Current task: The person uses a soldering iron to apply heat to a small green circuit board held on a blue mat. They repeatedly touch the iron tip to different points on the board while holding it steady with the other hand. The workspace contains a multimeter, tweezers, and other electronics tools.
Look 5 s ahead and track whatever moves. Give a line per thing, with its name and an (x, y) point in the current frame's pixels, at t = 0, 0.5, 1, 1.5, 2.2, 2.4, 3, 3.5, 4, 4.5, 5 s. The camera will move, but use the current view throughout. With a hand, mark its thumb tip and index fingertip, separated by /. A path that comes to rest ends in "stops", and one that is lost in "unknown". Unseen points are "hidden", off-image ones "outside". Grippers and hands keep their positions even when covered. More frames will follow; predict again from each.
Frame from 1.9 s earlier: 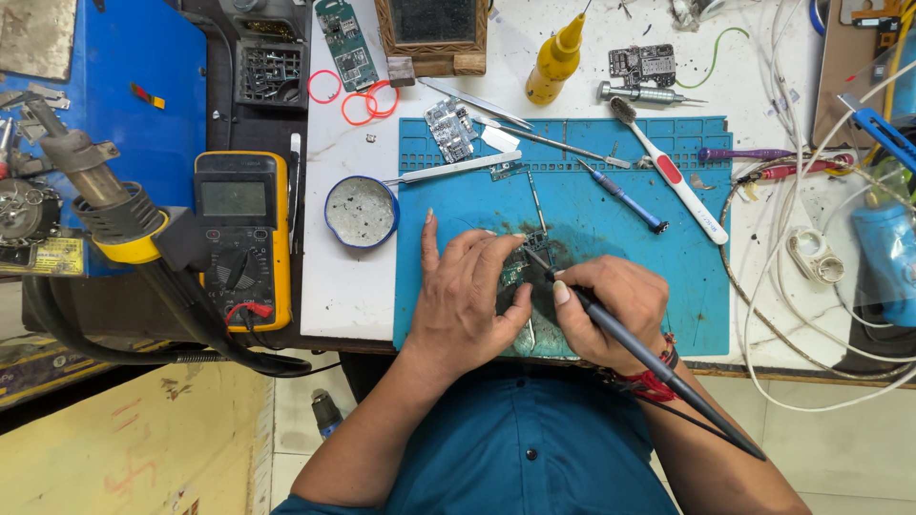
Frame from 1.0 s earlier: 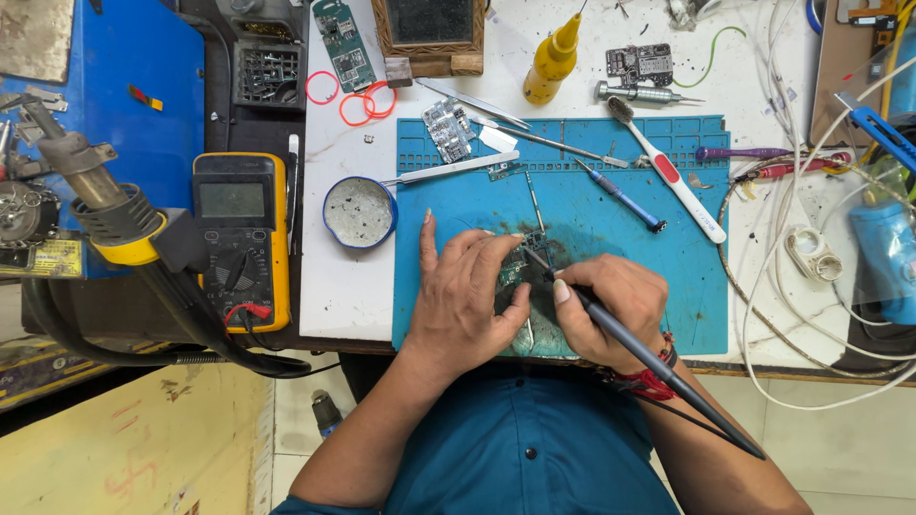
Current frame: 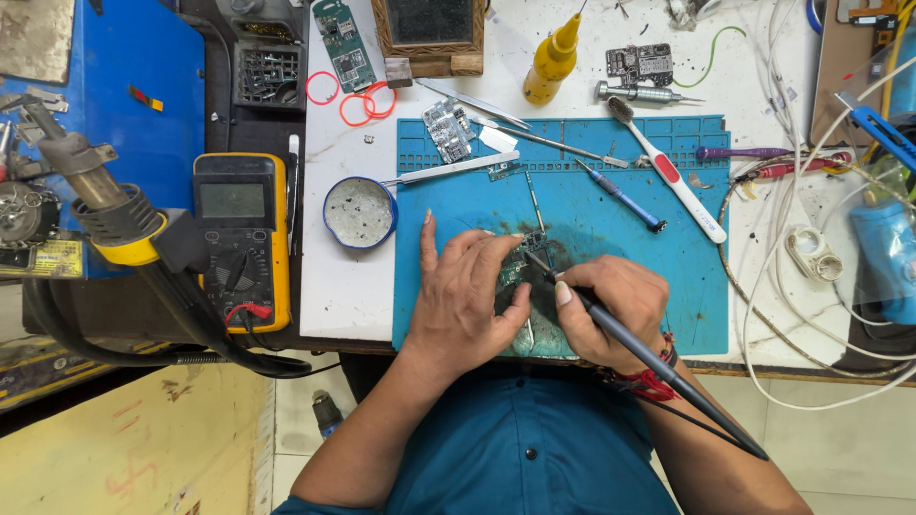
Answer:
dark-handled soldering iron: (625, 338) (626, 337) (626, 337) (625, 338) (626, 338) (625, 336) (626, 337) (640, 335) (662, 288) (671, 293) (648, 330)
small green circuit board: (515, 267) (516, 266) (516, 266) (516, 266) (516, 266) (516, 266) (516, 266) (521, 263) (532, 264) (545, 258) (526, 251)
left hand: (526, 289)/(515, 236) (526, 289)/(515, 236) (526, 289)/(515, 236) (525, 288)/(516, 237) (525, 289)/(515, 237) (526, 289)/(516, 236) (526, 289)/(516, 236) (529, 289)/(514, 235) (510, 296)/(533, 228) (529, 281)/(544, 212) (531, 286)/(513, 211)
right hand: (562, 282)/(566, 278) (563, 282)/(566, 279) (563, 281)/(566, 277) (564, 281)/(567, 278) (564, 282)/(569, 280) (565, 283)/(569, 280) (567, 282)/(570, 279) (583, 267)/(593, 261) (614, 250)/(638, 229) (631, 256)/(640, 237) (575, 282)/(581, 276)

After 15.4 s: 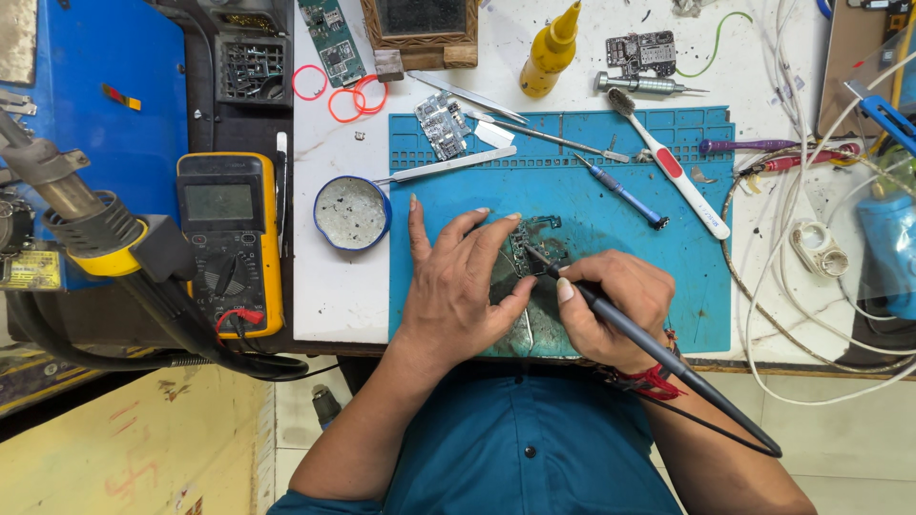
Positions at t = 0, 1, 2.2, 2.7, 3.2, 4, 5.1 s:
dark-handled soldering iron: (635, 332) (645, 328) (653, 323) (650, 322) (649, 326) stops
right hand: (564, 278)/(568, 271) (576, 265)/(588, 256) (569, 269)/(574, 269) stops

